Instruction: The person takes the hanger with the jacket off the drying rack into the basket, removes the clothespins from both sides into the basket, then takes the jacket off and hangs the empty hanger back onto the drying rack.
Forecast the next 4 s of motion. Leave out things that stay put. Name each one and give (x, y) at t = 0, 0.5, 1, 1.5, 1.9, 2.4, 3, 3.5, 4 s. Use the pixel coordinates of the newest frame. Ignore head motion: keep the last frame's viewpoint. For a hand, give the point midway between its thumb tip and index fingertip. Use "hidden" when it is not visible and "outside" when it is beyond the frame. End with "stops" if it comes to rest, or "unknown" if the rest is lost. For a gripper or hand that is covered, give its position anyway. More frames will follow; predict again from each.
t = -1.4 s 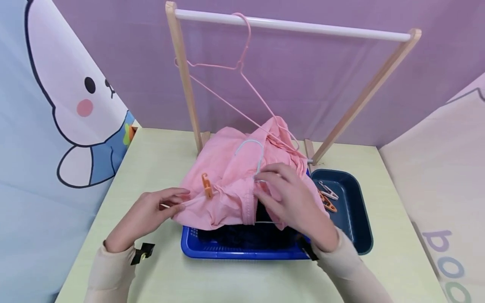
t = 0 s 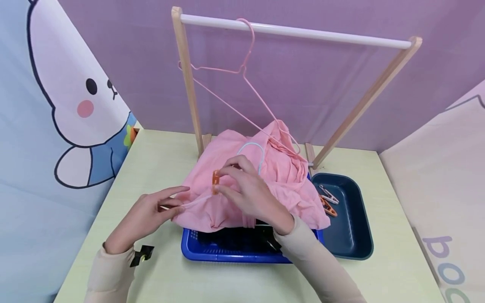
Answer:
orange clothespin: (216, 183) (273, 181) (334, 185) (338, 193) (339, 195) (341, 200) (344, 206) stops
light blue wire hanger: (261, 171) (260, 182) stops
pink jacket: (261, 170) (248, 181) stops
left hand: (184, 201) (184, 201) (184, 201) (184, 202) (183, 201) (183, 201) (196, 200) (216, 188) (228, 188)
right hand: (214, 183) (274, 185) (334, 186) (339, 192) (327, 192) (300, 204) stops

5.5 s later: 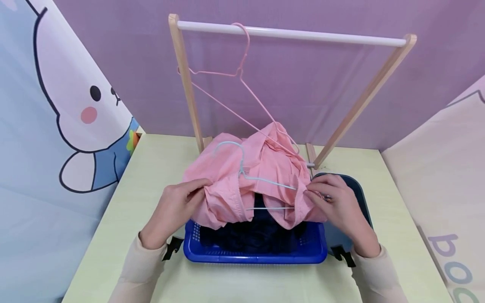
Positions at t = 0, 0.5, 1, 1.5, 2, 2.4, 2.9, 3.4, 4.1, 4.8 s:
light blue wire hanger: (245, 178) (241, 174) (241, 173) (241, 173) (243, 175) (247, 175) (273, 176) (332, 176) (365, 172) (367, 142)
pink jacket: (252, 173) (254, 175) (254, 177) (253, 178) (247, 179) (244, 181) (247, 180) stops
left hand: (208, 188) (204, 186) (203, 186) (204, 185) (207, 186) (210, 185) (218, 187) (218, 190) (188, 193) (161, 213)
right hand: (306, 195) (324, 201) (301, 213) (301, 205) (261, 176) (257, 175) (286, 174) (346, 177) (381, 176) (383, 147)

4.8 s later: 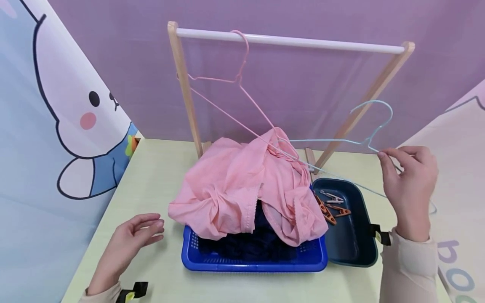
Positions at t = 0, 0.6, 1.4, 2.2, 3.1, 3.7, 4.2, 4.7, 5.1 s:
light blue wire hanger: (367, 147) (354, 105) (341, 85) (328, 92) stops
left hand: (160, 219) (181, 238) stops
right hand: (382, 153) (368, 109) (353, 89) (340, 98) (213, 190) (192, 219) (227, 223) (228, 216) (264, 192)

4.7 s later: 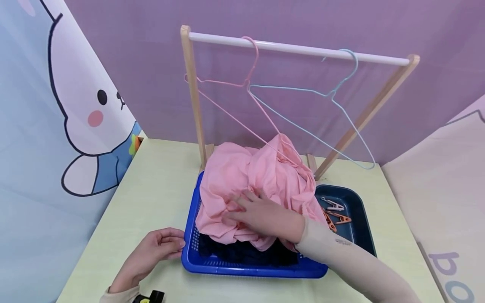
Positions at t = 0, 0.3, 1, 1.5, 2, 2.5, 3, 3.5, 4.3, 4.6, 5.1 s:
pink jacket: (256, 183) (256, 192) (259, 194) (256, 195) (256, 197) (257, 198) (256, 205) (257, 204) (257, 206) (253, 205) (255, 202)
right hand: (231, 218) (267, 195) (292, 175) (282, 183) (246, 234) (244, 236) (275, 175) (274, 162) (285, 193) (276, 219) (250, 259)

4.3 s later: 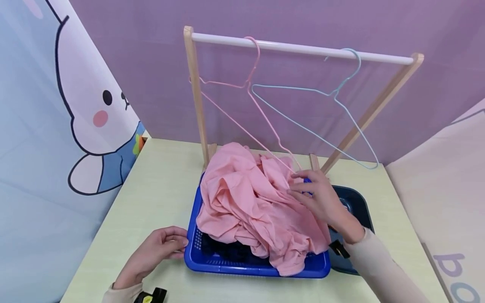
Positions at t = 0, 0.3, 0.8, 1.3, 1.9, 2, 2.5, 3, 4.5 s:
right hand: (287, 193) (278, 218) (253, 257) (253, 249) (240, 164) (237, 159) (233, 152) (273, 183) (246, 231)

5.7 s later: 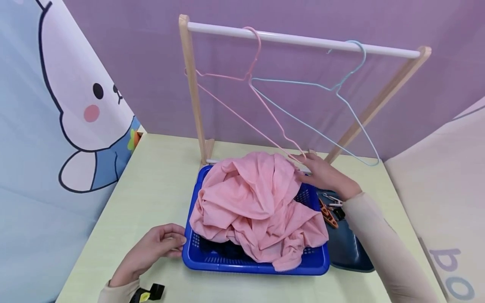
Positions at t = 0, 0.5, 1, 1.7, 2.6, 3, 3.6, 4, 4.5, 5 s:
right hand: (291, 168) (289, 171) (270, 208) (233, 234) (293, 185) (276, 165) (272, 174) (268, 209) (240, 244) (235, 243)

